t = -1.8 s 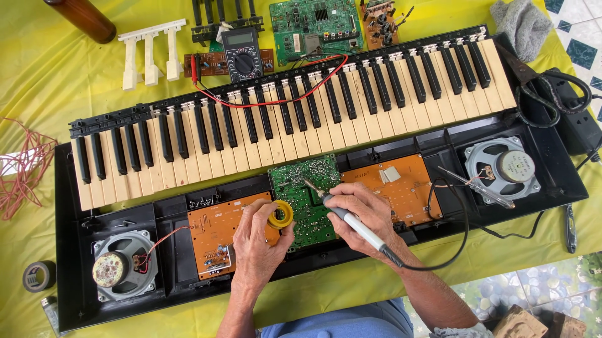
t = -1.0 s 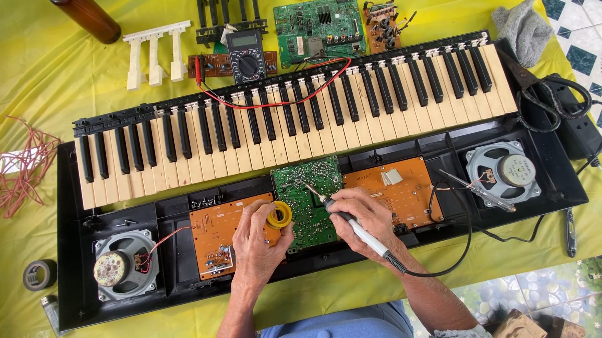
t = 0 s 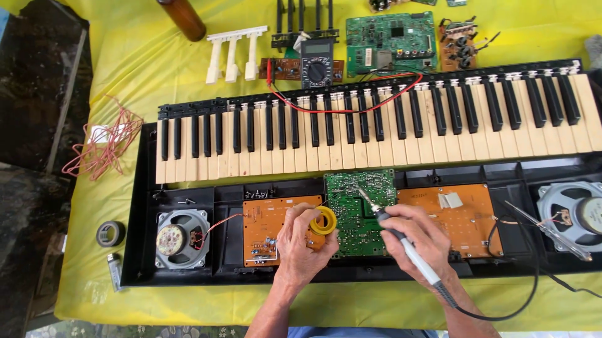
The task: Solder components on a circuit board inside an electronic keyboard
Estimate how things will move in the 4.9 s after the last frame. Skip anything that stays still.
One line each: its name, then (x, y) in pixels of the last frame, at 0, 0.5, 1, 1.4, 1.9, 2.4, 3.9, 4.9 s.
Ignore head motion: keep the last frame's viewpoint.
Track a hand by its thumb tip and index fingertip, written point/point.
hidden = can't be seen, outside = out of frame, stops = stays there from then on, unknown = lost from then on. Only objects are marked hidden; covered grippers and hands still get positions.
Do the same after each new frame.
white and gray soldering iron: (405, 245) (433, 244) (458, 272) (453, 264) (449, 255) (446, 248) (422, 251) (421, 255)
yellow solder wire spool: (323, 221) (314, 219) (318, 218) (322, 220) (319, 222) (335, 224) (336, 225) (330, 223)
left hand: (331, 227)/(318, 212) (328, 225)/(302, 206) (328, 225)/(310, 203) (331, 223)/(313, 208) (330, 227)/(309, 211) (342, 232)/(330, 211) (343, 233)/(333, 215) (338, 233)/(332, 221)
right hand: (384, 230)/(385, 223) (402, 225)/(399, 219) (436, 268)/(415, 257) outside outside/(413, 335) (407, 239)/(421, 222) (391, 240)/(402, 227) (393, 241)/(398, 232)

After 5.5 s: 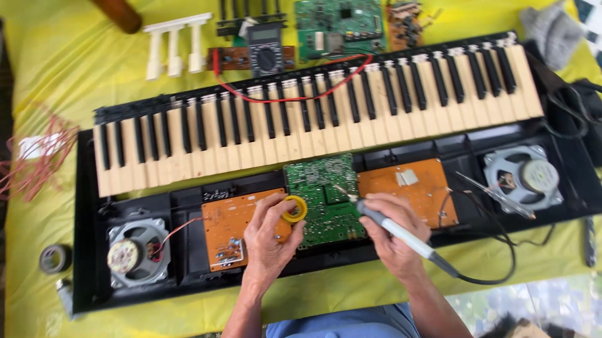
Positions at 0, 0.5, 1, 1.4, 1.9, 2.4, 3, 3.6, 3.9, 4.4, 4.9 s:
white and gray soldering iron: (393, 228) (387, 228) (386, 228) (382, 230) (377, 236) (375, 233) stops
left hand: (301, 219)/(293, 203) (303, 216)/(297, 204) (302, 216)/(297, 203) (302, 215)/(297, 201) (303, 217)/(292, 201) (296, 214)/(277, 197) (303, 214)/(286, 197) stops
right hand: (362, 219)/(369, 204) (360, 216)/(363, 203) (360, 216)/(364, 203) (357, 218)/(360, 207) (351, 223)/(352, 213) (350, 219)/(351, 211) (353, 223)/(352, 213) stops

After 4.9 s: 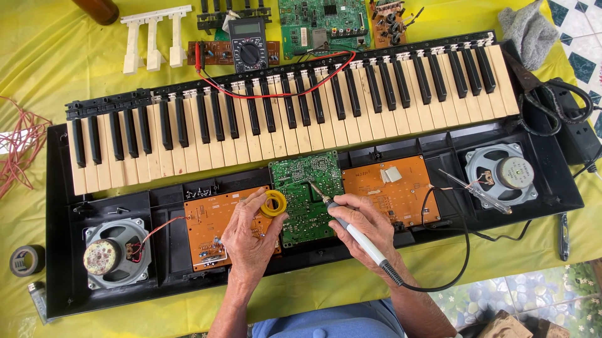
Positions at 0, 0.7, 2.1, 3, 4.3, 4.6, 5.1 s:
white and gray soldering iron: (355, 232) (358, 232) (357, 232) (353, 233) (355, 230) (357, 230) (381, 227)
yellow solder wire spool: (273, 203) (277, 205) (277, 206) (270, 209) (269, 210) (269, 209) (261, 207)
left hand: (285, 210)/(267, 196) (289, 212)/(270, 198) (288, 214)/(271, 200) (280, 213)/(264, 201) (282, 216)/(263, 201) (282, 218)/(265, 209) (269, 221)/(256, 203)
right hand: (332, 221)/(331, 212) (334, 219)/(334, 209) (333, 220)/(334, 209) (332, 221)/(332, 211) (329, 221)/(334, 208) (332, 221)/(337, 208) (349, 213)/(357, 206)

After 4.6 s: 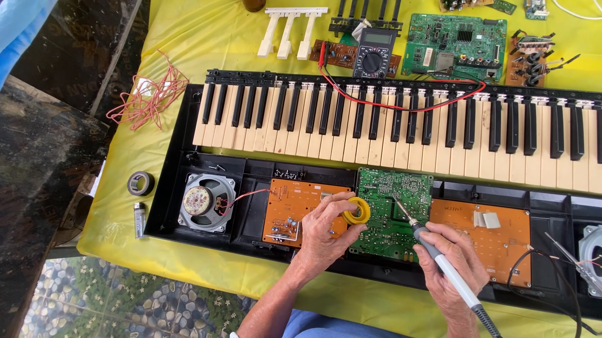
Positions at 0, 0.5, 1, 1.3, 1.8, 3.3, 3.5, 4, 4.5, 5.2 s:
white and gray soldering iron: (443, 263) (470, 270) (481, 267) (484, 264) (480, 262) (489, 270) (490, 269) (488, 271) (489, 268) (504, 234)
yellow solder wire spool: (357, 210) (354, 206) (354, 215) (364, 219) (370, 223) (361, 233) (360, 233) (359, 231) (349, 232) (373, 205)
left hand: (365, 223)/(355, 209) (358, 222)/(351, 201) (343, 229)/(347, 207) (355, 235)/(356, 212) (364, 239)/(361, 214) (355, 247)/(353, 226) (354, 246)/(353, 224) (352, 242)/(350, 219) (345, 248)/(339, 221) (377, 219)/(370, 200)
right hand: (417, 244)/(426, 233) (437, 243)/(448, 239) (443, 232)/(457, 241) (448, 231)/(450, 224) (443, 230)/(446, 224) (470, 239)/(455, 236) (471, 240)/(456, 237) (475, 241)/(463, 242) (460, 237)/(457, 233) (467, 215)/(483, 205)

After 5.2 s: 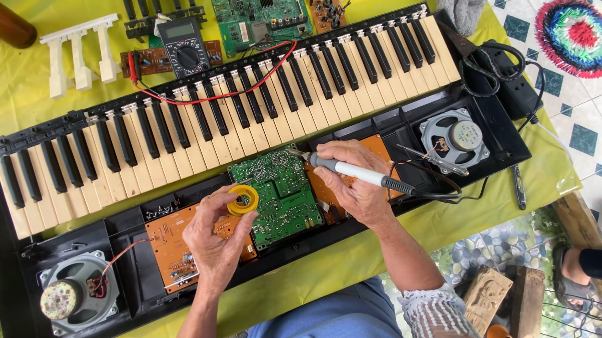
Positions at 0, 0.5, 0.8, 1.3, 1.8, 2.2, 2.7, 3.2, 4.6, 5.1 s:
white and gray soldering iron: (348, 169) (344, 163) (341, 166) (336, 169) (338, 165) (345, 167) (344, 167) (345, 168) (338, 160) (337, 157)
yellow solder wire spool: (243, 199) (247, 173) (244, 179) (244, 180) (243, 181) (242, 182) (242, 183) (241, 182) (249, 190) (249, 190)
left hand: (254, 210)/(237, 196) (258, 182)/(242, 168) (257, 187)/(242, 175) (254, 189)/(241, 178) (254, 189)/(240, 179) (253, 190)/(240, 179) (253, 191)/(240, 179) (252, 191)/(239, 179) (261, 199)/(252, 178) (260, 195)/(249, 175)
right hand: (316, 167)/(323, 153) (312, 161)/(320, 147) (311, 162)/(317, 150) (307, 164)/(311, 154) (311, 159)/(314, 151) (316, 158)/(321, 153) (316, 160)/(322, 158) (320, 165)/(327, 168) (316, 160)/(323, 165) (316, 156)/(322, 160)

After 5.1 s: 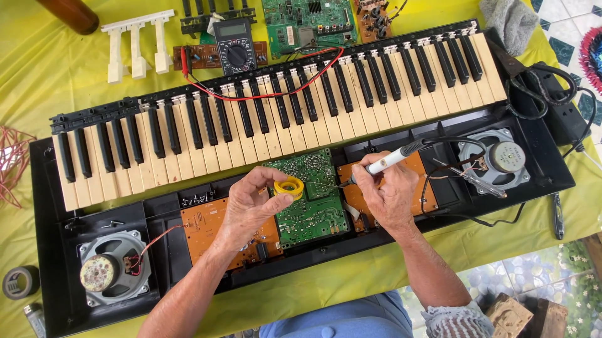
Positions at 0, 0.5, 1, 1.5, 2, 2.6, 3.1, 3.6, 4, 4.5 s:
white and gray soldering iron: (378, 166) (391, 173) (354, 173) (339, 172) (342, 173) (341, 174) (343, 172) (460, 178) (396, 161) (381, 172)
yellow solder wire spool: (289, 189) (287, 192) (281, 198) (284, 202) (279, 200) (285, 203) (281, 203) (294, 174) (289, 172) (283, 175)
left hand: (299, 195)/(289, 175) (298, 202)/(290, 181) (291, 212)/(285, 188) (293, 214)/(286, 190) (291, 211)/(283, 187) (295, 215)/(289, 193) (294, 216)/(285, 192) (303, 185)/(290, 164) (297, 183)/(286, 166) (293, 183)/(282, 166)
right hand: (357, 163)/(362, 167) (367, 164)/(369, 169) (350, 182)/(353, 176) (332, 187)/(336, 171) (333, 187)/(335, 171) (333, 188)/(336, 172) (337, 183)/(342, 173) (443, 159)/(409, 180) (369, 156)/(357, 145) (349, 171)/(353, 165)

